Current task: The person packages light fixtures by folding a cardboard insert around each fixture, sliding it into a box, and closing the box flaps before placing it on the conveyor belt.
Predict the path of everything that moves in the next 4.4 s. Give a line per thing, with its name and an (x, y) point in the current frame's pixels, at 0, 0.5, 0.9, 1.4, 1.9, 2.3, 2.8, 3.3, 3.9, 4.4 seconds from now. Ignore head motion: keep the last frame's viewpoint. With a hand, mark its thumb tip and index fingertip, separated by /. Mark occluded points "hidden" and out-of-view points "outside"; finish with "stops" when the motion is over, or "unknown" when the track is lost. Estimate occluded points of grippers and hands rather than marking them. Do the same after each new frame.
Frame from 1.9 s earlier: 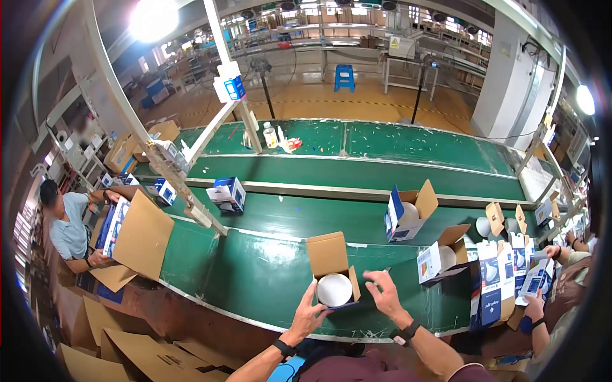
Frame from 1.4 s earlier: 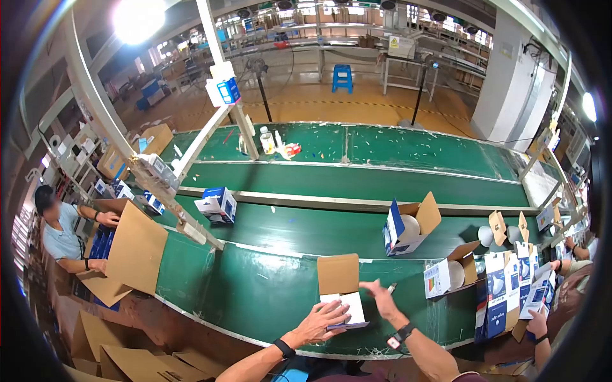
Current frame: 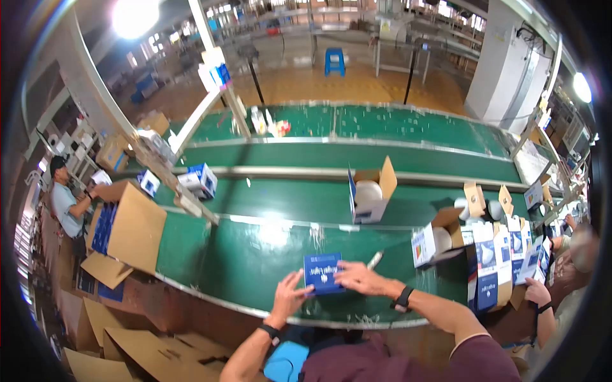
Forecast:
blue and white light bulb box: (323, 273) (320, 262) (293, 218) (260, 178) (246, 180) stops
blue and white light bulb box: (370, 195) (370, 195) (370, 195) (323, 173) (331, 222) (352, 257) (361, 274) (354, 260) (354, 252) (359, 263)
left hand: (309, 295)/(313, 286) (319, 268)/(302, 250) (307, 229)/(286, 205) (267, 177)/(250, 160) (326, 259)/(313, 240) (325, 275)/(319, 259) (359, 269)/(367, 269) (353, 272)/(356, 272) (293, 204)/(290, 185) (346, 290)/(344, 286)
right hand: (342, 288)/(338, 284) (330, 271)/(340, 256) (344, 224)/(346, 216) (368, 185)/(376, 170) (365, 240)/(361, 227) (349, 274)/(348, 267) (369, 274)/(372, 265) (366, 276)/(367, 256) (353, 268)/(355, 252) (356, 288)/(360, 283)

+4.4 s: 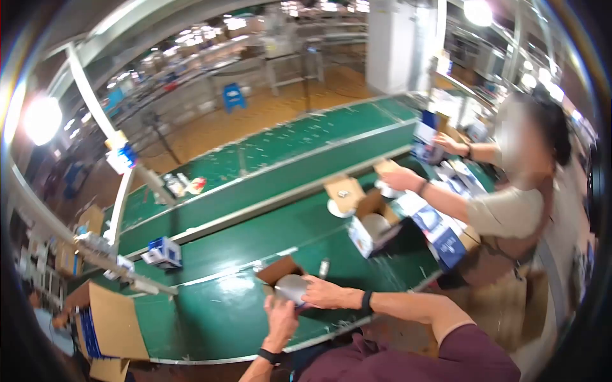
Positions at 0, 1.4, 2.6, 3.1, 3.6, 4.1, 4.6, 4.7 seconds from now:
blue and white light bulb box: (289, 286) (273, 289) (265, 280) (220, 243) (186, 250) stops
blue and white light bulb box: (373, 227) (373, 227) (373, 227) (373, 227) (364, 232) (360, 261) (359, 271) (362, 272)
left hand: (299, 310)/(295, 309) (286, 312)/(285, 293) (279, 281)/(252, 273) (226, 246)/(209, 226) (248, 235)/(232, 221) (367, 265)/(368, 265) (363, 270)/(367, 268) (371, 272)/(377, 270)
right hand: (307, 306)/(308, 299) (283, 299)/(272, 289) (282, 284)/(283, 274) (361, 234)/(361, 224) (386, 231)/(382, 227) (374, 266)/(374, 259) (382, 283)/(370, 263) (387, 277)/(377, 259)

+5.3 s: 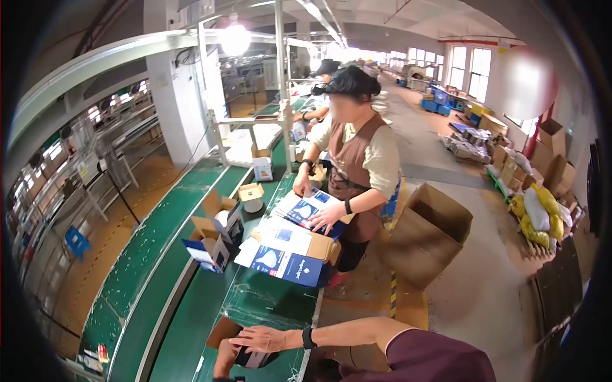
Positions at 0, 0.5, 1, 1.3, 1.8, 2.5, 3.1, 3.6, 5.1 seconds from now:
blue and white light bulb box: (247, 347) (231, 347) (245, 357) (249, 358) (240, 359) (252, 358) (250, 355) (252, 354) (248, 332)
left hand: (244, 345)/(243, 344) (248, 372)/(233, 357) (260, 376)/(257, 375) (271, 378)/(264, 373) (263, 369)/(245, 353) (257, 380)/(250, 363) (262, 376)/(251, 366) (263, 378)/(248, 365) (265, 332)/(234, 336)
right hand: (247, 348)/(233, 340) (253, 358)/(238, 350) (266, 360)/(257, 360) (251, 354)/(238, 339) (239, 348)/(234, 348) (274, 358)/(261, 356) (267, 356)/(251, 356) (266, 359)/(245, 353) (257, 323)/(252, 320)

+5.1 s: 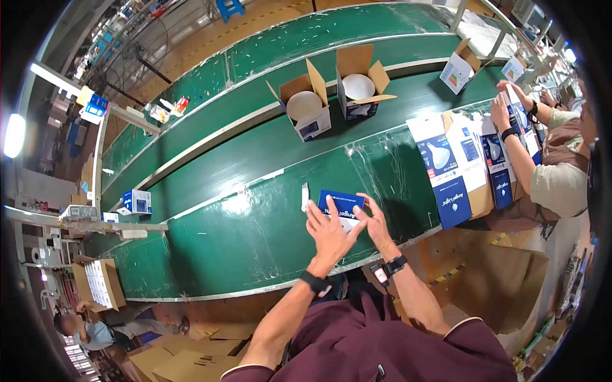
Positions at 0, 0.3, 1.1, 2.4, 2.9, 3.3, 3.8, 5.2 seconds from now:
blue and white light bulb box: (341, 211) (287, 191) (152, 188) stops
blue and white light bulb box: (306, 108) (306, 108) (248, 172) (252, 222) (250, 219) (235, 222) (255, 218) (264, 231)
left hand: (355, 222)/(323, 197) (320, 211)/(289, 171) (178, 164)/(166, 155) (251, 230)/(253, 228) (244, 226)/(246, 222) (234, 237)/(211, 212) (262, 242)/(255, 227) (263, 262)/(262, 236)
right hand: (358, 207)/(357, 196) (351, 167)/(347, 164) (252, 180)/(256, 178) (260, 240)/(263, 219) (263, 237)/(260, 215) (248, 217)/(243, 197) (275, 233)/(262, 221) (262, 245)/(254, 229)

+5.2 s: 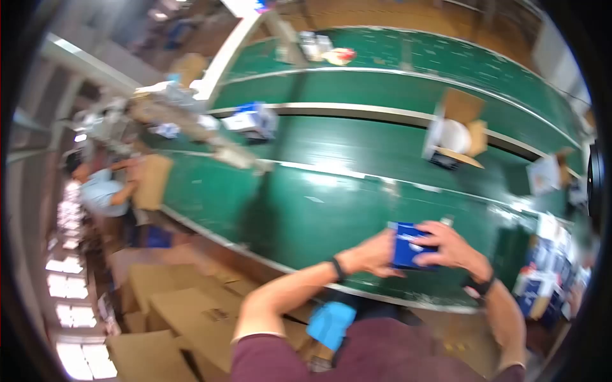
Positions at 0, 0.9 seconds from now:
blue and white light bulb box: (413, 245) (404, 260)
left hand: (401, 279)/(417, 253) (392, 282)/(386, 261)
right hand: (420, 265)/(414, 243) (409, 280)/(401, 261)

